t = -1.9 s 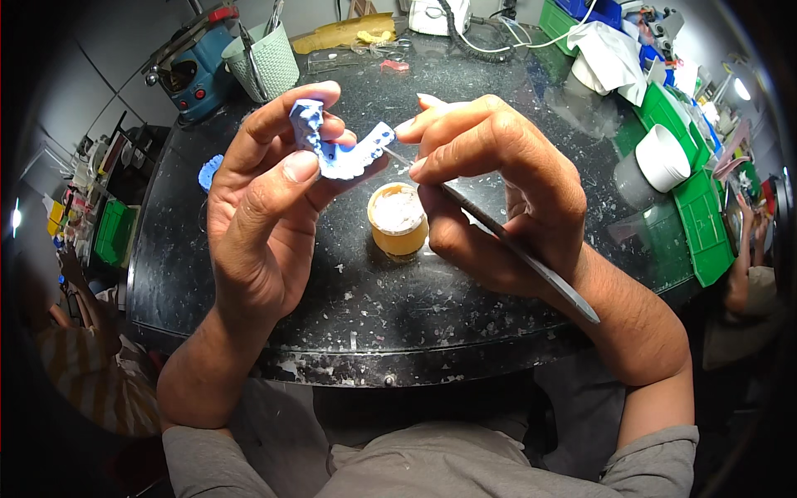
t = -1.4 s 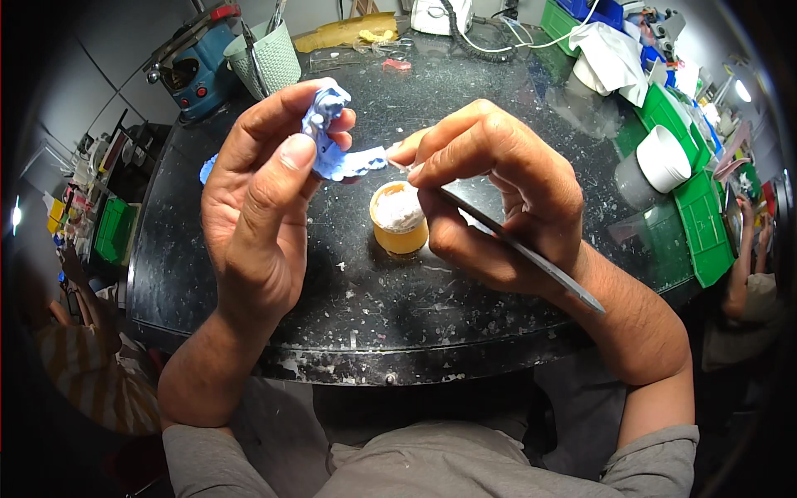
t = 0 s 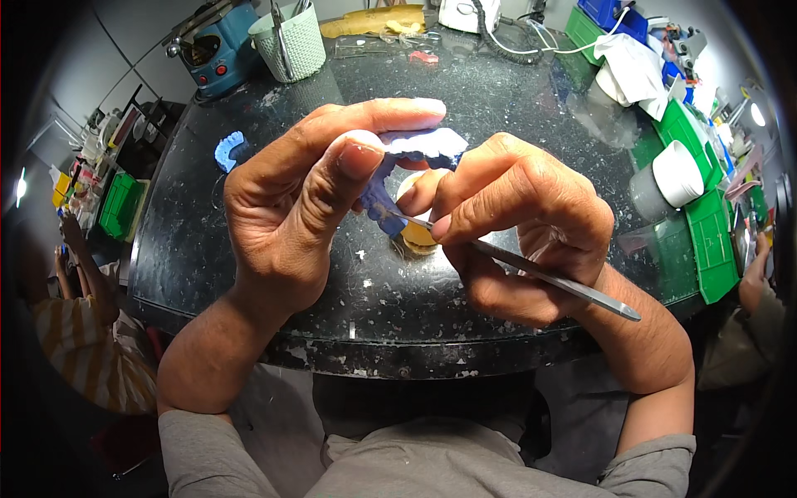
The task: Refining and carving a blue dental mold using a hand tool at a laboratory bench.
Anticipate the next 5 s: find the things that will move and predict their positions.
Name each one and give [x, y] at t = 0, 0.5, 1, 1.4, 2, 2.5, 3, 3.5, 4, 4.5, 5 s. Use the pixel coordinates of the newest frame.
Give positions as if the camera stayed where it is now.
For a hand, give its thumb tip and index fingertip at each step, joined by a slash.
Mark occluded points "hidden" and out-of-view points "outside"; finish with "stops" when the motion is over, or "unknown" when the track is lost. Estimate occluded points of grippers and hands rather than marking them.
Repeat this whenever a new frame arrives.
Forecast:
blue dental arch mold: [386, 166] [382, 164] [371, 128] [390, 117] [397, 110] [399, 121] [396, 150] [399, 160] [399, 162] stops
metal scalpel: [523, 264] [521, 265] [543, 226] [538, 224] [536, 226] [539, 232] [527, 246] stops
left hand: [354, 166]/[406, 113] [344, 154]/[392, 97] [324, 114]/[357, 60] [334, 111]/[351, 50] [353, 130]/[346, 63] [351, 123]/[375, 85] [361, 116]/[410, 87] [366, 125]/[430, 95] unknown
right hand: [444, 257]/[449, 233] [445, 253]/[448, 228] [493, 191]/[485, 168] [494, 180]/[483, 156] [487, 179]/[478, 161] [485, 179]/[478, 158] [464, 195]/[465, 178] [466, 195]/[461, 183] [467, 199]/[461, 183] stops

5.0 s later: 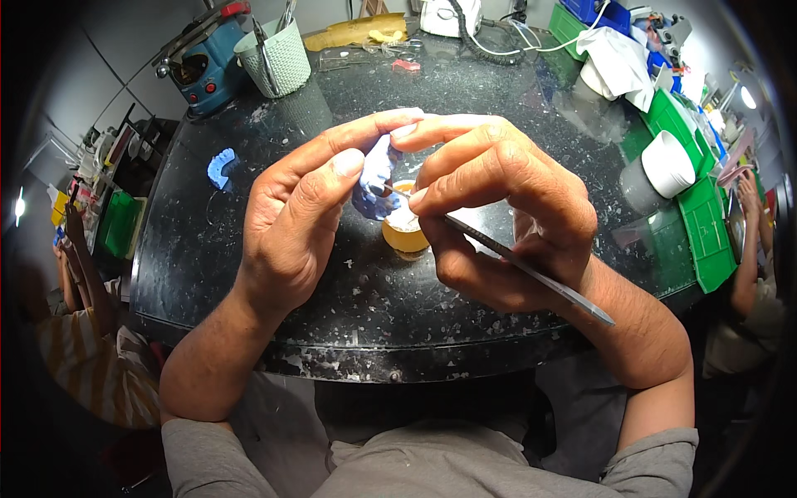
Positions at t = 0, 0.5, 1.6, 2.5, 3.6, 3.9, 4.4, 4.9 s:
blue dental arch mold: [372, 179] [379, 189] [382, 185] [406, 150] [386, 145] stops
metal scalpel: [502, 250] [502, 246] [505, 243] [524, 224] [498, 241] stops
left hand: [344, 154]/[401, 113] [344, 155]/[391, 113] [342, 159]/[390, 120] [372, 190]/[364, 128] [381, 200]/[344, 152] [387, 201]/[350, 152] [386, 202]/[345, 154] [386, 206]/[345, 157]
right hand: [439, 209]/[427, 195] [446, 203]/[430, 192] [453, 205]/[432, 191] [478, 175]/[465, 157] [438, 184]/[434, 179] [439, 190]/[434, 184] stops

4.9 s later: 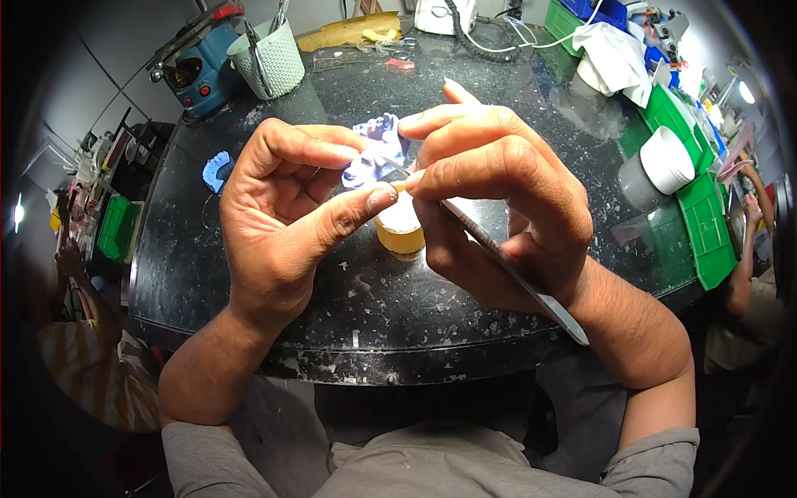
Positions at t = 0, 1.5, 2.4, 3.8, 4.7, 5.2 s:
blue dental arch mold: [377, 151] [377, 156] [378, 159] [369, 123] [367, 121] [368, 128]
metal scalpel: [491, 247] [495, 253] [499, 253] [500, 251] [481, 254] [472, 249]
left hand: [378, 208]/[335, 159] [383, 217]/[335, 172] [380, 218]/[333, 176] [365, 201]/[332, 171] [362, 200]/[328, 174] [351, 196]/[324, 172]
right hand: [432, 196]/[425, 185] [421, 209]/[420, 204] [429, 211]/[419, 206] [436, 202]/[428, 197] [426, 204]/[412, 205] [424, 202]/[410, 194]

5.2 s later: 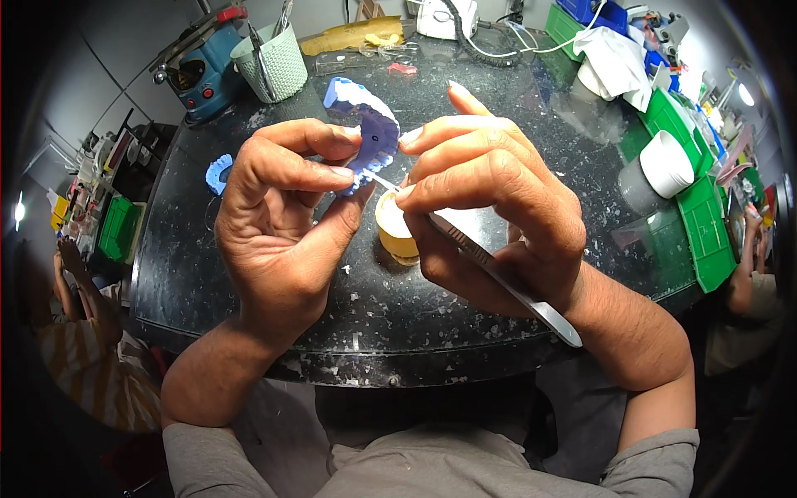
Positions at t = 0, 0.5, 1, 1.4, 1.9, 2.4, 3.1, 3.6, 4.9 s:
blue dental arch mold: [375, 134] [412, 164] [391, 155] [378, 148] [354, 130] [369, 150] [371, 152] [370, 137] [366, 138]
metal scalpel: [476, 253] [526, 186] [568, 158] [511, 146] [504, 120] [482, 136] [474, 141] [500, 130] [500, 212]
left hand: [358, 201]/[332, 177] [400, 236]/[358, 128] [407, 237]/[362, 105] [399, 226]/[351, 100] [380, 189]/[333, 87] [392, 199]/[367, 115] [390, 207]/[366, 121] [393, 200]/[359, 96] [384, 203]/[347, 85]
right hand: [429, 207]/[416, 199] [433, 161]/[413, 130] [507, 109]/[447, 77] [441, 135]/[439, 126] [448, 122]/[443, 162] [422, 157]/[431, 169] [418, 163]/[427, 173] [457, 144]/[432, 123] [440, 208]/[433, 193]

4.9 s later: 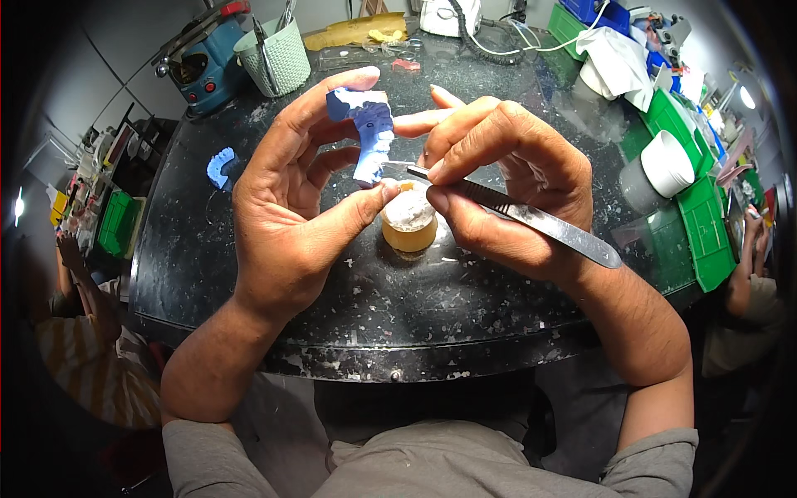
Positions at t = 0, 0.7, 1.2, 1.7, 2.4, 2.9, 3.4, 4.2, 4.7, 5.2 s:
blue dental arch mold: [371, 131] [372, 132] [375, 136] [380, 139] [381, 140] stops
left hand: [389, 195]/[353, 78] [391, 199]/[355, 79] [389, 203]/[359, 82] [391, 205]/[363, 82] [391, 204]/[364, 82] [395, 203]/[364, 82] [398, 204]/[365, 81] [396, 210]/[378, 96] [400, 211]/[376, 88] [399, 204]/[369, 83]
right hand: [445, 200]/[439, 185] [447, 197]/[446, 185] [449, 199]/[452, 185] [451, 202]/[453, 186] [457, 200]/[456, 182] stops

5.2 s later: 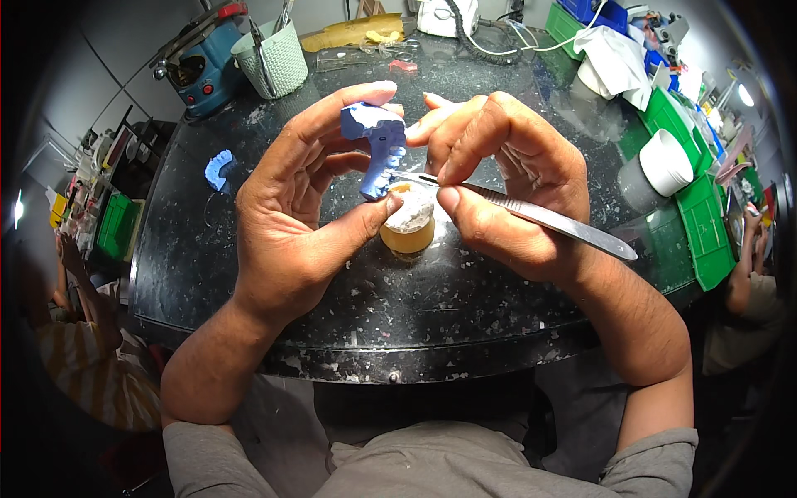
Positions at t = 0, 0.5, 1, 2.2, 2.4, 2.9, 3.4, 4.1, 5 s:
left hand: [397, 206]/[366, 85] [395, 207]/[367, 86] [399, 206]/[373, 90] [393, 209]/[377, 94] [389, 209]/[373, 93] [390, 208]/[370, 87] [393, 202]/[365, 85] [395, 203]/[369, 88] [380, 209]/[380, 91]

